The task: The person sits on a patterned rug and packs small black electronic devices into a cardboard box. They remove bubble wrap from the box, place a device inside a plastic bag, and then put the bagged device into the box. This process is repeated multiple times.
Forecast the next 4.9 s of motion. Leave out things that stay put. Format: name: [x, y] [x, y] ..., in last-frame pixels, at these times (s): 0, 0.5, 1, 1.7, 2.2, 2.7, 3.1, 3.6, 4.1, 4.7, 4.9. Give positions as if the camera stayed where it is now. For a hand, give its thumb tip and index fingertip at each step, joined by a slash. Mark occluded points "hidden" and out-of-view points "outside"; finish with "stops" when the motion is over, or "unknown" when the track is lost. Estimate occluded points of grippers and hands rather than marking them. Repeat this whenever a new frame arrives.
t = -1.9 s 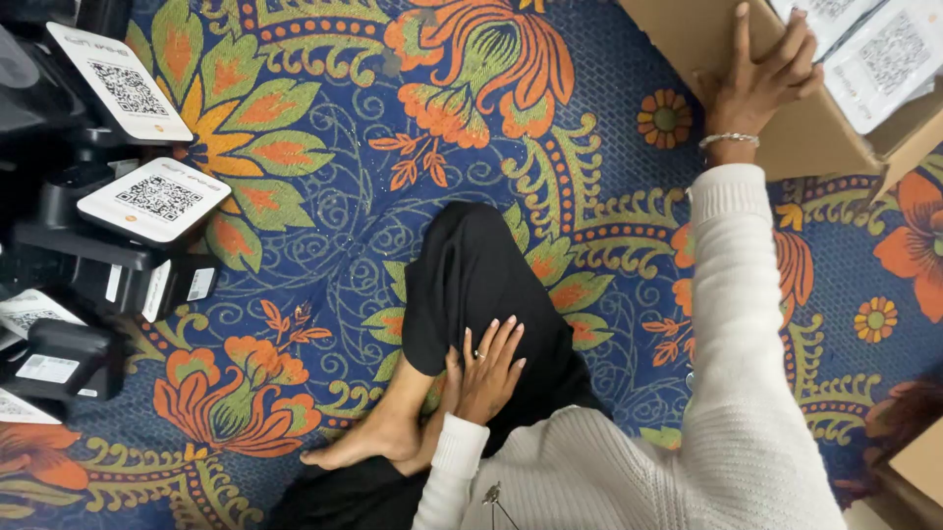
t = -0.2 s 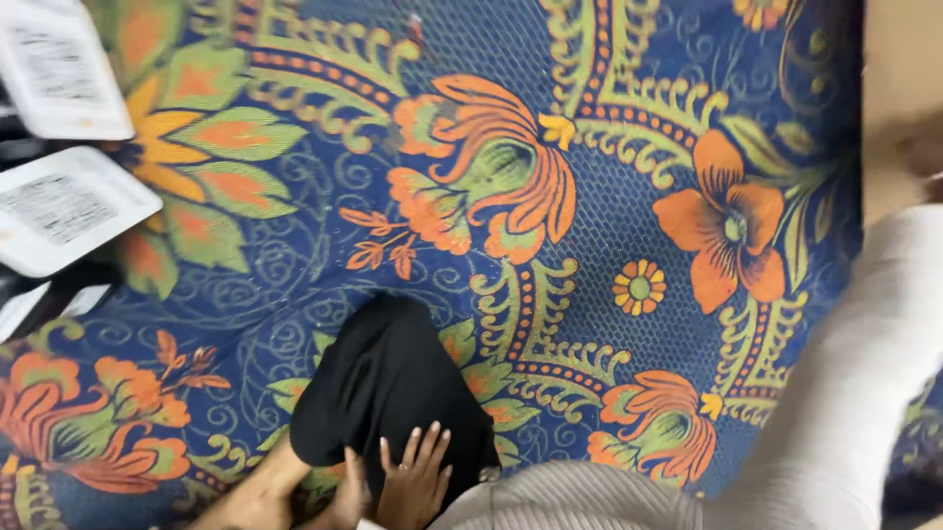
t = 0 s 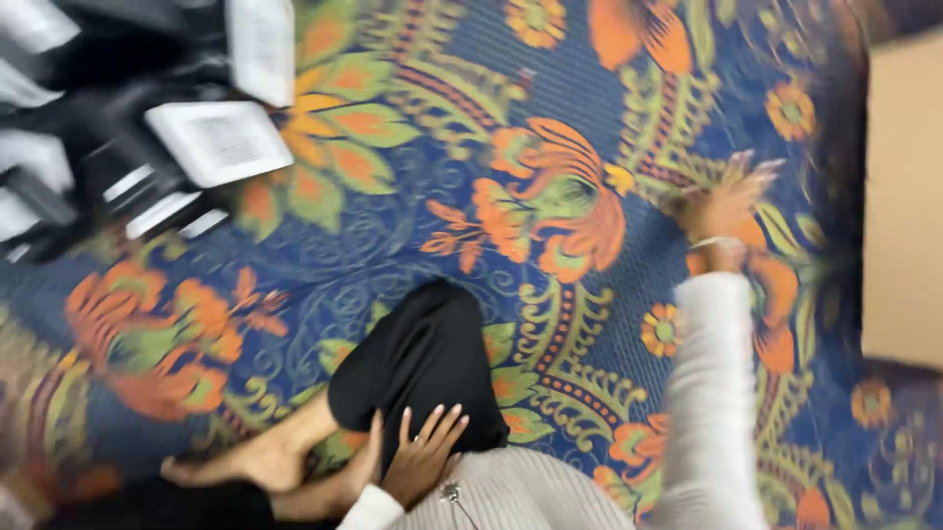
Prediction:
open plain cardboard box: hidden outside outside [27, 512] outside outside outside [50, 253] [288, 167] [876, 259] outside
left hand: [458, 455]/[463, 419] [350, 373]/[347, 347] [93, 450]/[45, 475] [159, 458]/[150, 464] [66, 451]/[34, 470] outside outside [181, 401]/[178, 391] [187, 393]/[185, 384] [338, 225]/[308, 196] [429, 288]/[432, 249]
right hand: [691, 191]/[742, 151] [341, 303]/[329, 281] [399, 240]/[410, 220] [409, 236]/[419, 215] [399, 231]/[412, 209] [398, 230]/[412, 204] [358, 160]/[343, 144] [545, 158]/[542, 158] [567, 172]/[566, 142] [773, 501]/[806, 501] outside

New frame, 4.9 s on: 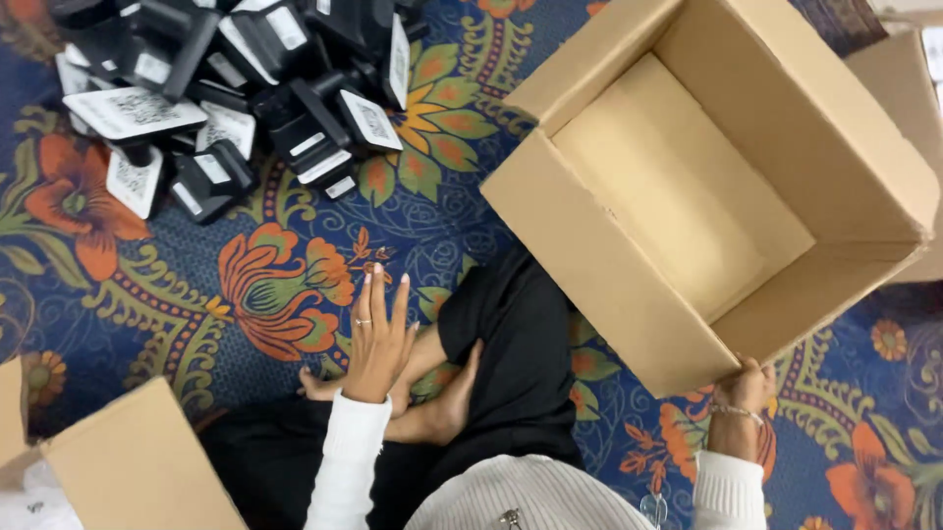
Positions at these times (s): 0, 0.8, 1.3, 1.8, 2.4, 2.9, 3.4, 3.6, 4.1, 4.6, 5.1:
open plain cardboard box: [707, 184] [446, 372] stops
black device with white QR panel: [136, 113] [136, 113] [136, 113] [136, 113] [90, 106] [110, 224] [295, 285] [290, 294] [233, 365] stops
clear plastic bag: hidden hidden hidden hidden hidden hidden hidden hidden [43, 467] outside [194, 362]
left hand: [412, 320]/[400, 278] [321, 403]/[287, 369] outside [263, 481]/[208, 473] [304, 422]/[293, 408] [295, 418]/[283, 407] [289, 428]/[267, 414] [190, 484]/[159, 479] [76, 453]/[73, 448] outside [147, 431]/[117, 420]

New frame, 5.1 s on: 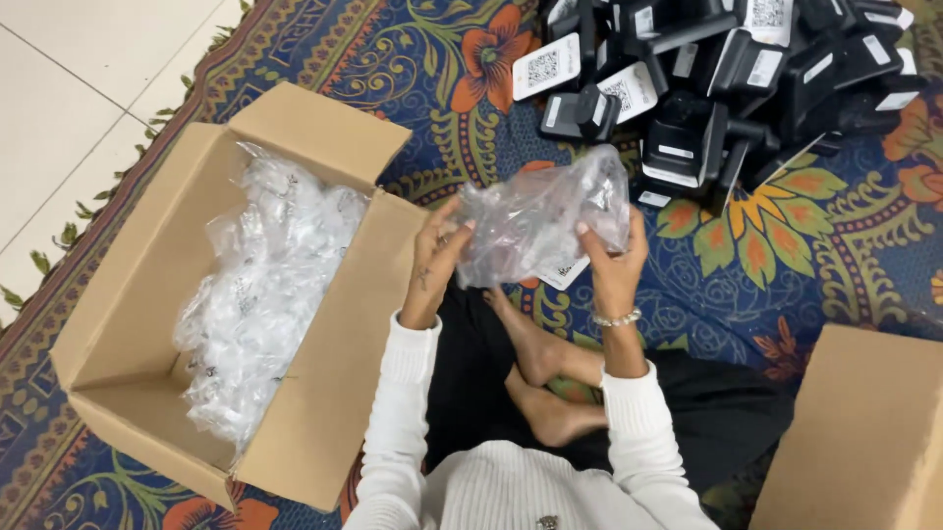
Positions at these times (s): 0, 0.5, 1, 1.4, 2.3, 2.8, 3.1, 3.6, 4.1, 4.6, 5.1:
clear plastic bag: [542, 218] [592, 284] [590, 295] [580, 307] [551, 302] [616, 333] [627, 340] [616, 320] [627, 296] [580, 307] [573, 309]
left hand: [470, 227]/[453, 200] [542, 268]/[533, 233] [538, 267]/[537, 251] [523, 262]/[523, 257] [489, 244]/[485, 247] [571, 300]/[568, 273] [574, 312]/[572, 292] [548, 284]/[546, 287] [562, 262]/[560, 261] [534, 261]/[533, 262] [507, 257]/[505, 260]
right hand: [580, 232]/[611, 204] [608, 289]/[635, 264] [602, 306]/[629, 277] [597, 316]/[621, 282] [625, 319]/[634, 305] [708, 284]/[707, 286] [719, 286]/[718, 289] [698, 283]/[698, 283] [730, 272]/[736, 253] [631, 293]/[648, 255] [644, 307]/[656, 307]

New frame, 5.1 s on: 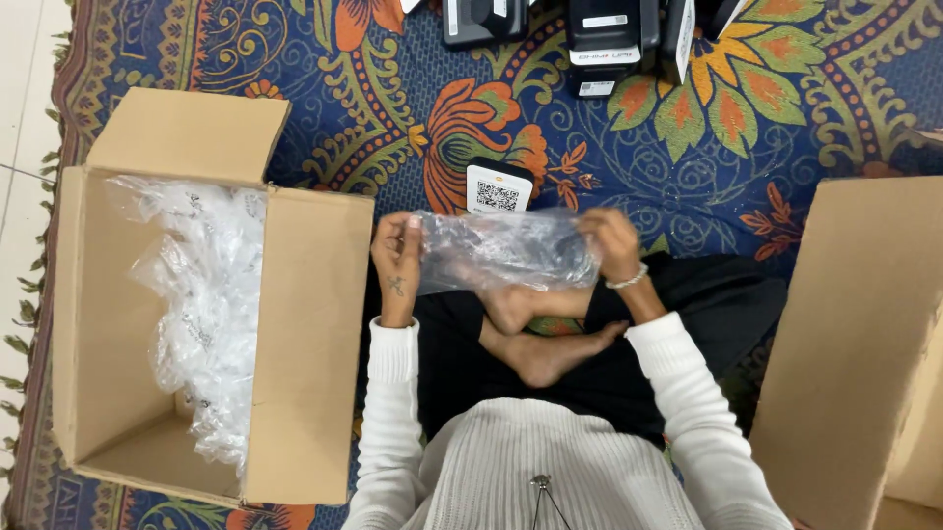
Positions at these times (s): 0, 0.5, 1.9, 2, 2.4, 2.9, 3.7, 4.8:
black device with white QR panel: [498, 190] [498, 190] [498, 190] [498, 190] [498, 190] [498, 190] [498, 190] [637, 293]
clear plastic bag: [508, 252] [554, 262] [553, 278] [552, 279] [539, 279] [459, 192] [460, 197] [477, 208]
left hand: [419, 221]/[420, 223] [456, 211]/[459, 204] [468, 310]/[462, 300] [466, 319]/[457, 296] [461, 332]/[458, 283] [339, 250]/[324, 210] [462, 246]/[461, 224] [482, 243]/[488, 202]
right hand: [587, 224]/[598, 221] [652, 215]/[668, 211] [638, 301]/[634, 292] [630, 271]/[638, 279] [602, 241]/[609, 247] [567, 228]/[568, 227] [496, 221]/[475, 207] [636, 248]/[613, 238]

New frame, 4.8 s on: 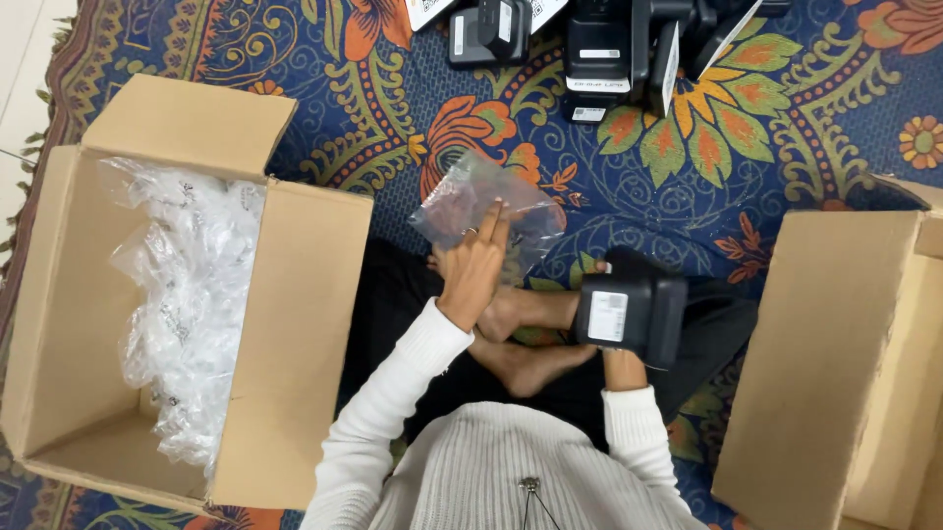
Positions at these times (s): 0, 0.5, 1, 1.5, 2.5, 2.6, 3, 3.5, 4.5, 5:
black device with white QR panel: [631, 309] [563, 261] [533, 261] [528, 255] [541, 240] [543, 231] [556, 238] [559, 247] [557, 261] [583, 263]
clear plastic bag: [486, 213] [483, 209] [505, 233] [540, 267] [550, 256] [549, 241] [558, 237] [559, 243] [561, 258] [589, 262]
left hand: [489, 248]/[498, 209] [503, 274]/[507, 223] [545, 319]/[566, 271] [567, 336]/[600, 296] [537, 288]/[541, 266] [521, 270]/[516, 255] [502, 243]/[493, 220] [520, 230]/[523, 207] [519, 334]/[524, 266] [538, 291]/[560, 243]
right hand: [631, 266]/[610, 256] [587, 278]/[590, 258] [562, 296]/[574, 268] [575, 286]/[566, 269] [621, 279]/[591, 243] [620, 249]/[610, 238] [613, 240]/[611, 208] [604, 222]/[613, 218] [536, 265]/[567, 190] [553, 305]/[552, 261]

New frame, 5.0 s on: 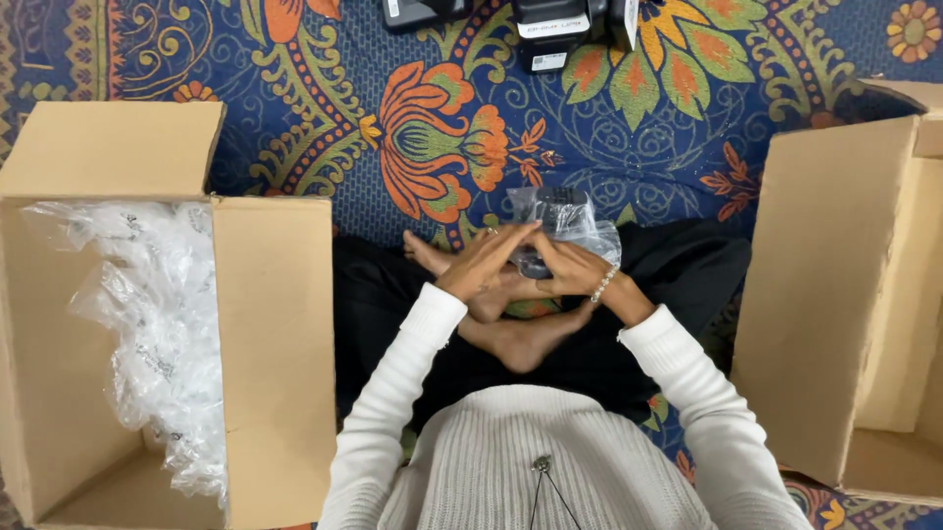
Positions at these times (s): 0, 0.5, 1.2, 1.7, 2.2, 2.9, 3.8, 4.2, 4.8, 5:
black device with white QR panel: [557, 233] [562, 200] outside outside outside hidden hidden hidden [925, 175] [925, 175]
clear plastic bag: [561, 233] [559, 196] outside outside outside hidden hidden hidden hidden hidden
black device with white QR panel: hidden hidden outside outside outside outside outside outside [501, 120] [514, 200]
left hand: [514, 271]/[527, 219] [543, 215]/[539, 188] [669, 293]/[665, 254] [674, 315]/[664, 267] [679, 310]/[665, 260] [549, 273]/[542, 239] [514, 260]/[512, 236] [519, 263]/[519, 241] [501, 264]/[502, 246] [503, 266]/[501, 244]
right hand: [532, 282]/[523, 238] [570, 219]/[581, 186] outside outside outside [562, 150]/[591, 106] outside outside [487, 124]/[571, 81] [496, 192]/[572, 168]

